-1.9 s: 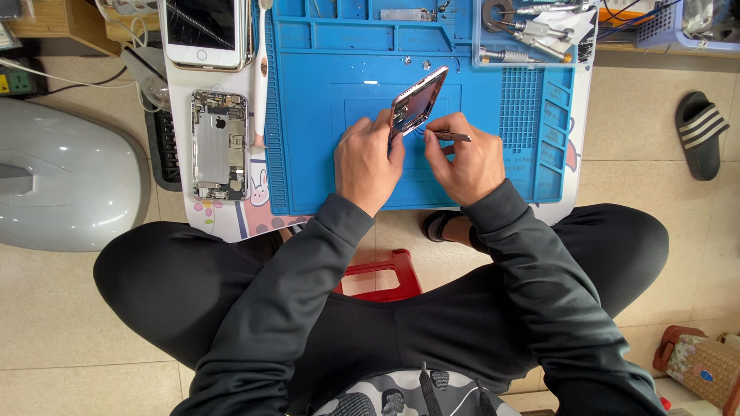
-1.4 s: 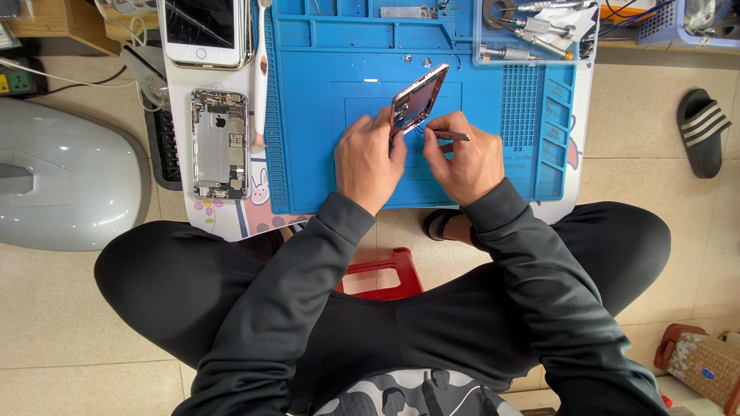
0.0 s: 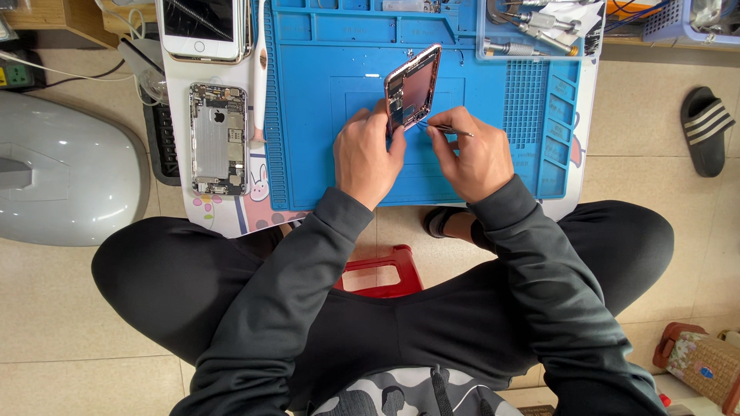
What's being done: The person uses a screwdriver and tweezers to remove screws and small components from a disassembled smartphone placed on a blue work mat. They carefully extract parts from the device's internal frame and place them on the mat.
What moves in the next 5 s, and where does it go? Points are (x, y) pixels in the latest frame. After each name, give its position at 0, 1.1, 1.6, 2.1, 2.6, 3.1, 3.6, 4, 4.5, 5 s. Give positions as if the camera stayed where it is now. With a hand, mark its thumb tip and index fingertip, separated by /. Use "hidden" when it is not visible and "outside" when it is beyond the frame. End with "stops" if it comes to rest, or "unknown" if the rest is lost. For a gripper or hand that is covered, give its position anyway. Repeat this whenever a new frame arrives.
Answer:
curved metal tweezers: (446, 129) (446, 132) (445, 132) (445, 134) (453, 130) (454, 133) (461, 129) stops
right hand: (432, 128)/(435, 125) (430, 130)/(432, 127) (429, 131)/(431, 128) (430, 131)/(432, 129) (441, 126)/(444, 125) (441, 132)/(446, 129) (446, 125)/(450, 123) (447, 125)/(450, 123) (449, 128)/(453, 126) (448, 131)/(451, 131)

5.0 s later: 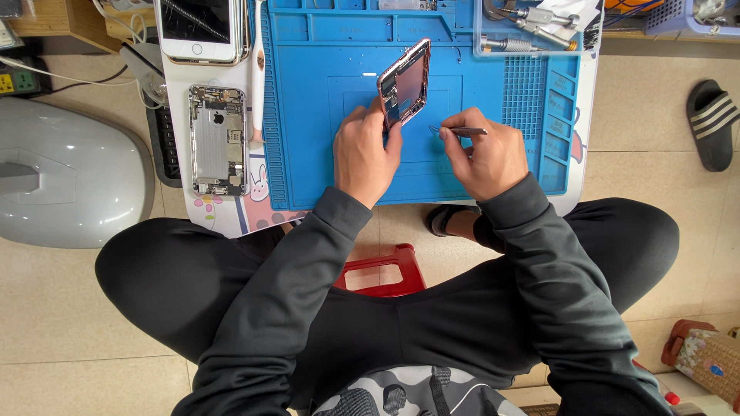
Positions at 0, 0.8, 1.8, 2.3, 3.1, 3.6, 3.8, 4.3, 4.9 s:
curved metal tweezers: (459, 131) (464, 132) (465, 129) (470, 98) (486, 96) stops
left hand: (398, 119)/(392, 119) (398, 118)/(392, 117) (399, 119)/(393, 117) (400, 120)/(394, 116) (399, 119)/(393, 115) (396, 123)/(392, 103) stops
right hand: (446, 128)/(449, 128) (448, 131)/(453, 131) (449, 129)/(453, 128) (457, 94)/(458, 93) (472, 93)/(472, 93) (469, 91)/(470, 89) stops

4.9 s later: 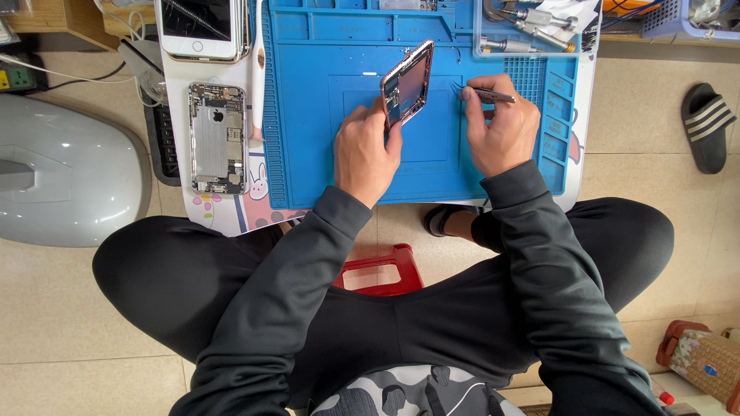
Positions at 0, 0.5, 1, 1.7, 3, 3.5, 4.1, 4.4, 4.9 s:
opened rose-gold phone housing: (408, 86) (386, 94) (412, 113) (410, 157) (403, 151) stops
curved metal tweezers: (483, 94) (493, 112) (513, 96) (470, 109) (464, 109) (455, 110) (454, 106) stops
left hand: (396, 124)/(392, 106) (419, 134)/(406, 132) (387, 125)/(362, 105) (392, 154)/(399, 135) (387, 136)/(382, 101) (394, 140)/(392, 114) stops
right hand: (467, 91)/(470, 87) (460, 100)/(466, 79) (476, 90)/(486, 69) (439, 114)/(441, 89) (444, 106)/(445, 105) (436, 102)/(434, 110) (434, 101)/(431, 107) stops

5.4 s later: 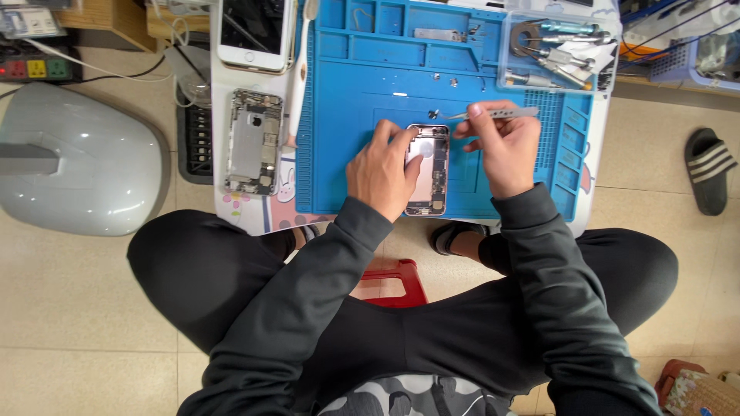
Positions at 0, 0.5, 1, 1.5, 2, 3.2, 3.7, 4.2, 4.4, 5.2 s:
curved metal tweezers: (490, 113) (446, 63) (438, 68) (438, 67) (446, 74) (427, 93) (426, 93) (429, 91) stops
small metal phone bracket: (434, 113) (392, 69) (391, 75) stops
left hand: (417, 154)/(415, 129) (389, 116)/(370, 84) (389, 115)/(370, 85) (389, 115)/(370, 79) (389, 115)/(376, 78) (389, 116)/(379, 75) (388, 117)/(379, 76) (389, 117)/(377, 78) stops
right hand: (470, 104)/(465, 110) (429, 55)/(426, 64) (422, 60)/(420, 69) (420, 60)/(420, 69) (428, 67)/(428, 74) (420, 88)/(414, 87) (415, 88)/(412, 88) (421, 86)/(417, 84) stops

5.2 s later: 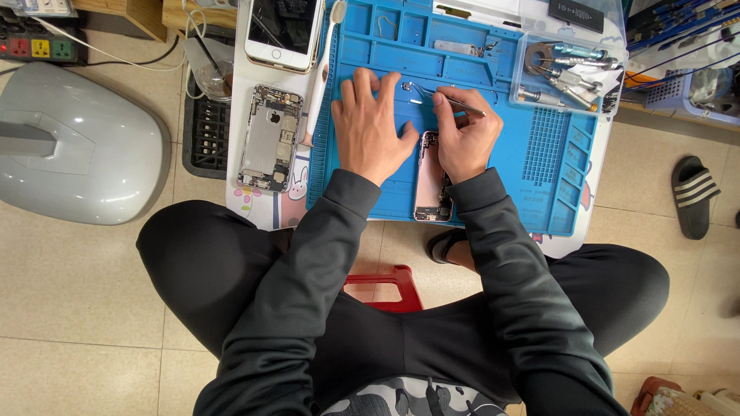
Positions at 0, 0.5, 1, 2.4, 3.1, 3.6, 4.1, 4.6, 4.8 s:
curved metal tweezers: (450, 102) (448, 102) (471, 100) (527, 137) (526, 136) (487, 111) (454, 92) stops
left hand: (405, 126)/(393, 85) (404, 125)/(394, 86) (405, 124)/(395, 86) (424, 222)/(432, 159) (433, 206)/(430, 152) (426, 200)/(427, 153) stops
right hand: (440, 95)/(437, 93) (437, 97)/(433, 94) (459, 94)/(458, 90) (511, 128)/(514, 126) (513, 128)/(514, 127) (471, 104)/(472, 104) (441, 87)/(437, 90) stops

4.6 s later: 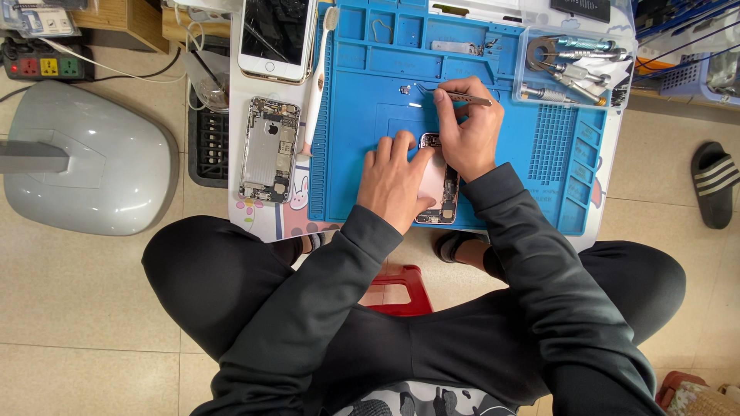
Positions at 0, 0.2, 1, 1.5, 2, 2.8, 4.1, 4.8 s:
opened rose-gold phone housing: (437, 178) (437, 178) (437, 179) (438, 179) (437, 178) (437, 179) (440, 178) (456, 174)
curved metal tweezers: (453, 95) (453, 94) (451, 95) (452, 97) (451, 96) (450, 96) hidden (536, 166)
left hand: (430, 200)/(424, 158) (430, 200)/(425, 157) (431, 200)/(425, 157) (431, 201)/(425, 157) (431, 200)/(425, 157) (431, 200)/(426, 157) (441, 208)/(429, 154) (454, 198)/(444, 146)
right hand: (440, 90)/(437, 93) (440, 91)/(437, 93) (438, 90)/(435, 91) (438, 91)/(435, 93) (438, 91)/(436, 93) (437, 92)/(433, 92) (535, 157)/(534, 154) (579, 74)/(592, 68)

